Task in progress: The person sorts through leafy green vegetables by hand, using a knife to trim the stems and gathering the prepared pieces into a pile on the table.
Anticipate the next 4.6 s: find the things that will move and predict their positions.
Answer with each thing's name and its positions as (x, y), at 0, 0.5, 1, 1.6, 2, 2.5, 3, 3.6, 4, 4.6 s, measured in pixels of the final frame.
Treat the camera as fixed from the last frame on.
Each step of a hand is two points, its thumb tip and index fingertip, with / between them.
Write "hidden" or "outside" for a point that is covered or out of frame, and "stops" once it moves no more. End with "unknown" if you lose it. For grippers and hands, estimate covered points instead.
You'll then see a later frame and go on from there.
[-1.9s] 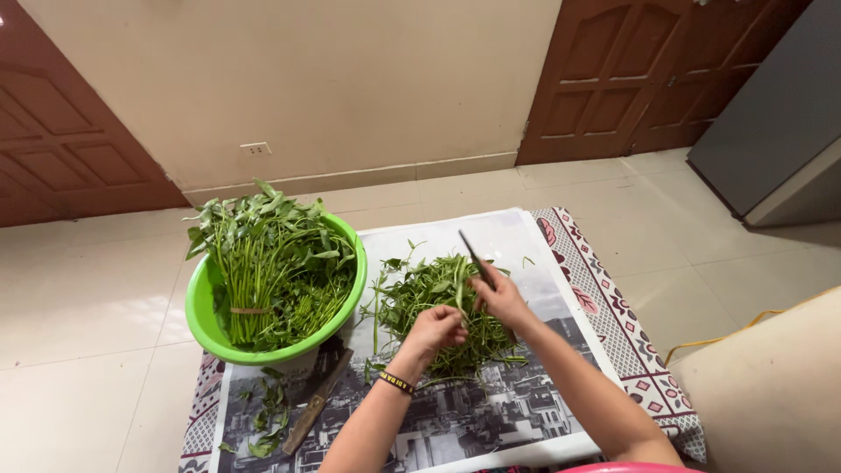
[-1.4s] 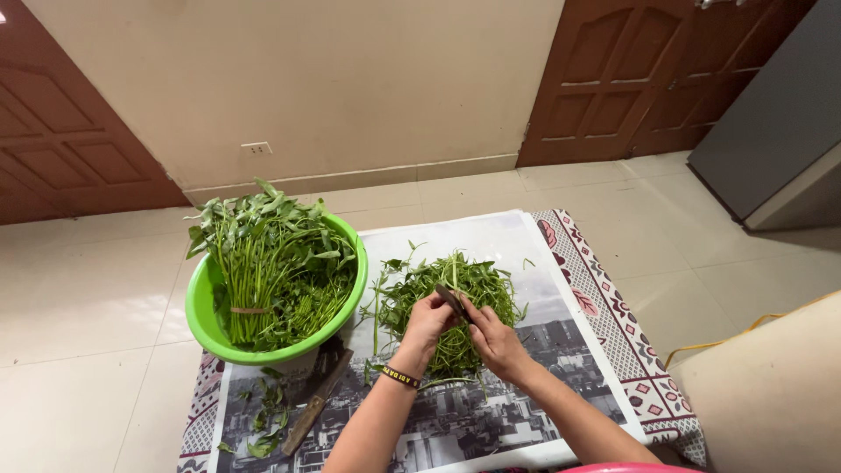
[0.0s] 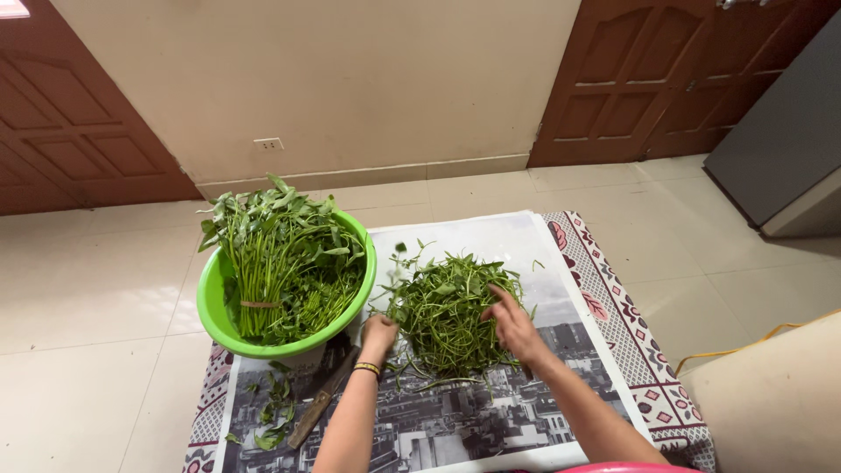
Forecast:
dark-bladed kitchen knife: (505, 315) (457, 334) (467, 323) (471, 315) (480, 308) (480, 320) (472, 319) (475, 300) (489, 299) (495, 273)
water spinach stem: (393, 289) (443, 281) (471, 280) (471, 300) (471, 316) (456, 289) (461, 296) (466, 307) (463, 296) (477, 304)
left hand: (390, 326)/(388, 325) (446, 299)/(450, 301) (464, 318)/(469, 314) (470, 335)/(477, 313) (464, 344)/(470, 301) (456, 304)/(457, 304) (458, 316)/(460, 302) (459, 326)/(452, 286) (454, 313)/(451, 312) (474, 331)/(477, 333)
right hand: (494, 307)/(490, 287) (472, 353)/(460, 317) (481, 342)/(473, 305) (482, 329)/(479, 300) (483, 305)/(469, 305) (480, 324)/(471, 298) (473, 322)/(466, 293) (474, 304)/(467, 281) (497, 319)/(489, 283) (480, 279)/(478, 258)

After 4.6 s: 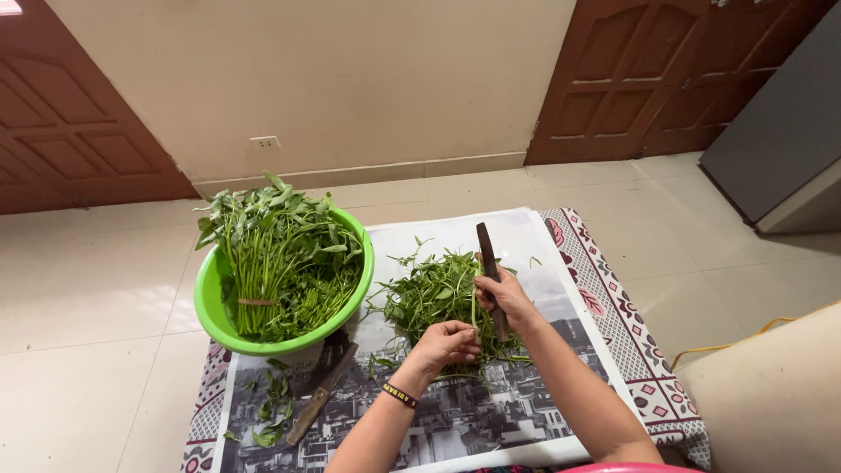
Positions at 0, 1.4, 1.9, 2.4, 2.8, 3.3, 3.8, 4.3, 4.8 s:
dark-bladed kitchen knife: (491, 272) (473, 314) (465, 318) (475, 292) (494, 296) (497, 302) (484, 303) (458, 304) (490, 308)
water spinach stem: (474, 302) (458, 295) (456, 299) (464, 306) hidden hidden hidden hidden hidden
water spinach stem: hidden hidden hidden hidden hidden (219, 257) (313, 211) (443, 280) (458, 308)
left hand: (470, 330)/(473, 332) (457, 307)/(462, 305) (454, 311)/(456, 301) (459, 312)/(459, 274) (258, 271)/(263, 270) (238, 279)/(234, 277) (317, 239)/(316, 237) (436, 299)/(433, 297) (451, 321)/(458, 323)
right hand: (476, 278)/(475, 257) (477, 308)/(465, 295) (468, 322)/(459, 293) (478, 295)/(469, 285) (488, 294)/(491, 284) (479, 296)/(490, 275) (484, 296)/(477, 282) (466, 295)/(464, 321) (491, 296)/(473, 298)

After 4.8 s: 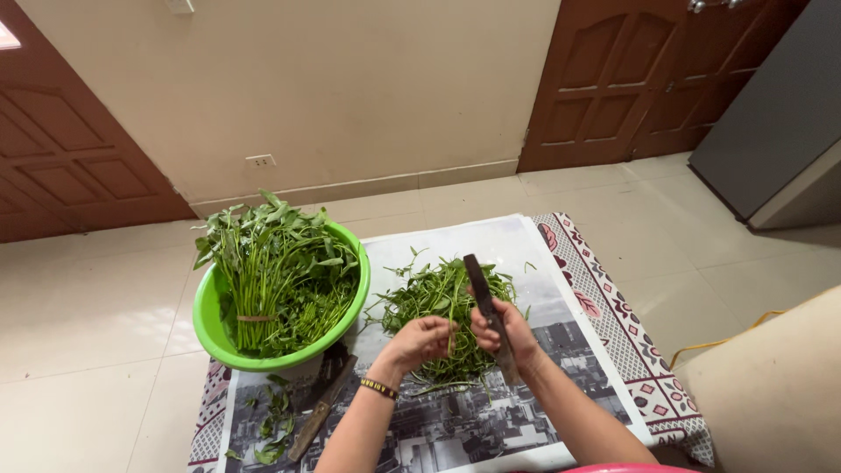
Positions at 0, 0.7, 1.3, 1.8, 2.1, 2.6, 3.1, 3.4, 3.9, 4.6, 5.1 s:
dark-bladed kitchen knife: (488, 311) (449, 329) (450, 315) (464, 310) (471, 301) (449, 327) (464, 319) (467, 300) (491, 299) (448, 339) (450, 335)
water spinach stem: (456, 313) (448, 290) (453, 299) (457, 318) (460, 306) (442, 288) (455, 306) (462, 316) hidden hidden hidden
water spinach stem: hidden hidden hidden hidden hidden hidden hidden hidden (430, 311) (448, 289) (450, 304)
left hand: (450, 326)/(457, 327) (444, 301)/(451, 302) (451, 325)/(455, 313) (453, 344)/(454, 303) (451, 333)/(456, 306) (442, 313)/(445, 307) (457, 331)/(454, 299) (461, 330)/(461, 289) (426, 343)/(420, 341) (443, 310)/(447, 312) (450, 335)/(456, 327)
right hand: (488, 299)/(471, 302) (466, 348)/(454, 312) (460, 333)/(453, 300) (464, 308)/(456, 286) (471, 297)/(473, 281) (462, 347)/(454, 310) (465, 319)/(456, 293) (468, 300)/(461, 286) (485, 304)/(485, 282) (462, 355)/(452, 320) (465, 354)/(455, 317)

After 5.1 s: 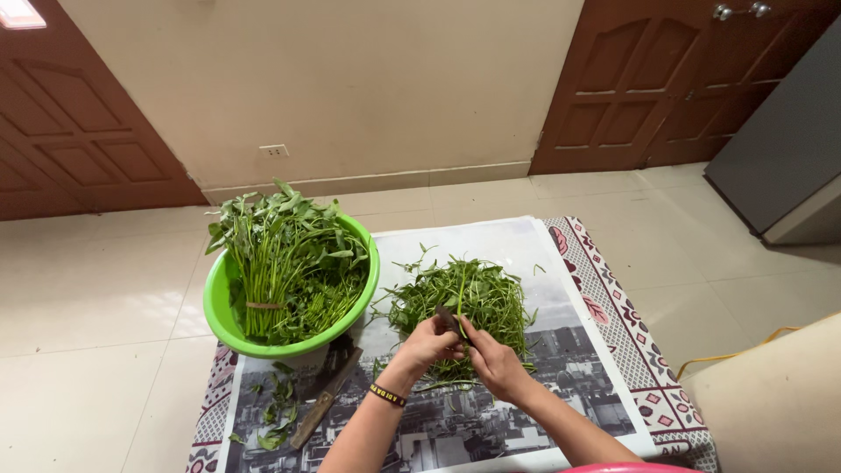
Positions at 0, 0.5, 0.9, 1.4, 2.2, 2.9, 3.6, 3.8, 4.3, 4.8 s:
dark-bladed kitchen knife: (459, 331) (474, 310) (481, 306) (457, 319) (485, 284) (494, 283) (469, 307) (481, 314) (488, 306) (499, 298)
water spinach stem: (460, 301) (463, 318) (453, 294) (450, 283) (456, 284) (477, 304) (464, 290) (473, 305) (481, 301) hidden
left hand: (458, 332)/(464, 325) (461, 343)/(463, 307) (456, 321)/(458, 290) (449, 308)/(454, 305) (452, 312)/(446, 279) (475, 336)/(475, 337) (466, 311)/(468, 303) (471, 321)/(465, 294) (473, 320)/(467, 281) (313, 298)/(313, 301)
right hand: (473, 351)/(465, 314) (477, 312)/(469, 293) (483, 295)/(471, 298) (469, 336)/(460, 302) (492, 305)/(487, 272) (480, 288)/(478, 272) (483, 321)/(472, 288) (486, 307)/(477, 279) (491, 297)/(479, 305) (500, 297)/(494, 284)

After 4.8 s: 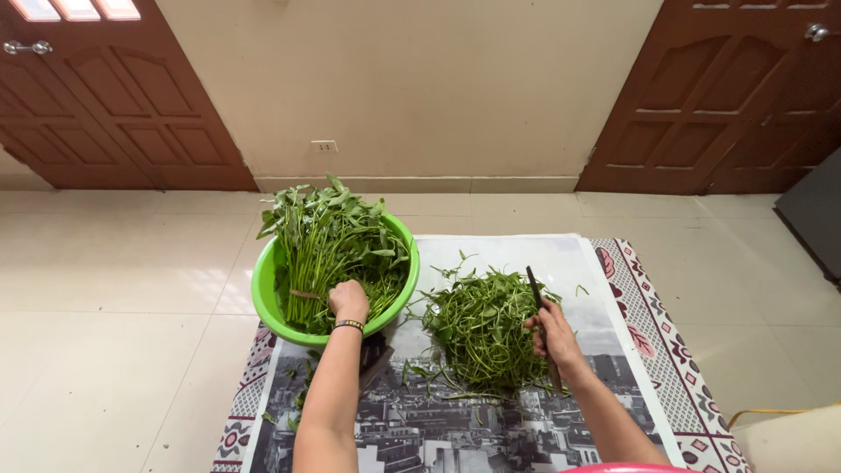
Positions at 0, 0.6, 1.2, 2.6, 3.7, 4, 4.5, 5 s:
dark-bladed kitchen knife: (541, 313) (513, 338) (503, 336) (522, 334) (506, 299) (532, 301) (538, 294) (529, 303)
water spinach stem: (357, 272) (447, 278) (501, 292) (503, 302) (506, 316) (499, 290) (518, 328) (507, 299)
left hand: (354, 290)/(354, 293) (438, 301)/(439, 298) (495, 307)/(499, 308) (501, 332)/(507, 316) (502, 319)/(497, 292) (498, 319)/(480, 276) (513, 334)/(521, 341) (498, 320)/(501, 321)
right hand: (543, 312)/(538, 299) (514, 323)/(503, 316) (514, 357)/(509, 318) (523, 315)/(512, 314) (513, 309)/(504, 291) (529, 323)/(529, 288) (523, 306)/(523, 280) (521, 307)/(522, 279)

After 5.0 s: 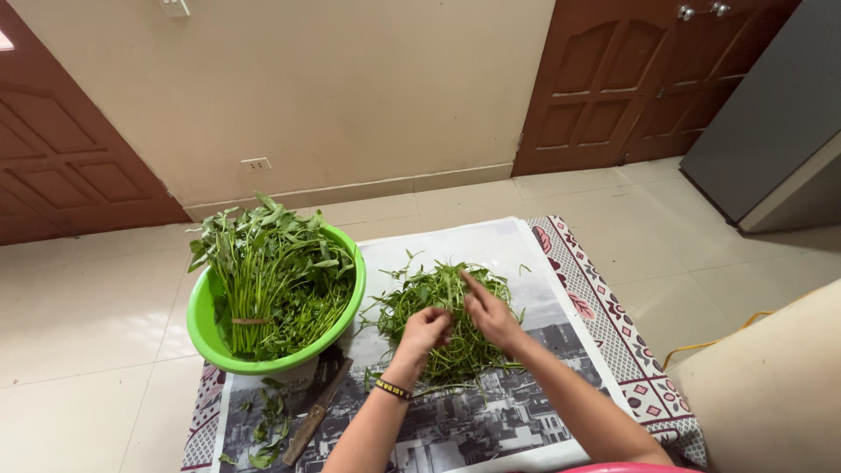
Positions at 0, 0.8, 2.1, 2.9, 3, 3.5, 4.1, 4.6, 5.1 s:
dark-bladed kitchen knife: (473, 294) (475, 312) (482, 315) (480, 319) (475, 331) (450, 337) (450, 329) (447, 327) (462, 320)
water spinach stem: (453, 294) (467, 312) hidden hidden hidden hidden hidden hidden hidden
water spinach stem: hidden hidden (308, 287) (457, 302) (447, 288) (449, 288) (449, 293) (449, 298) (456, 320)
left hand: (447, 316)/(451, 316) (465, 335)/(463, 295) (310, 304)/(309, 305) (457, 332)/(455, 332) (448, 318)/(448, 319) (442, 311)/(444, 312) (449, 331)/(450, 322) (446, 331)/(450, 321) (454, 345)/(450, 304)
right hand: (465, 300)/(463, 273) (479, 314)/(466, 299) (483, 311)/(477, 295) (482, 310)/(464, 319) (478, 324)/(465, 325) (467, 356)/(454, 319) (464, 347)/(454, 313) (462, 345)/(449, 312) (463, 317)/(456, 296)

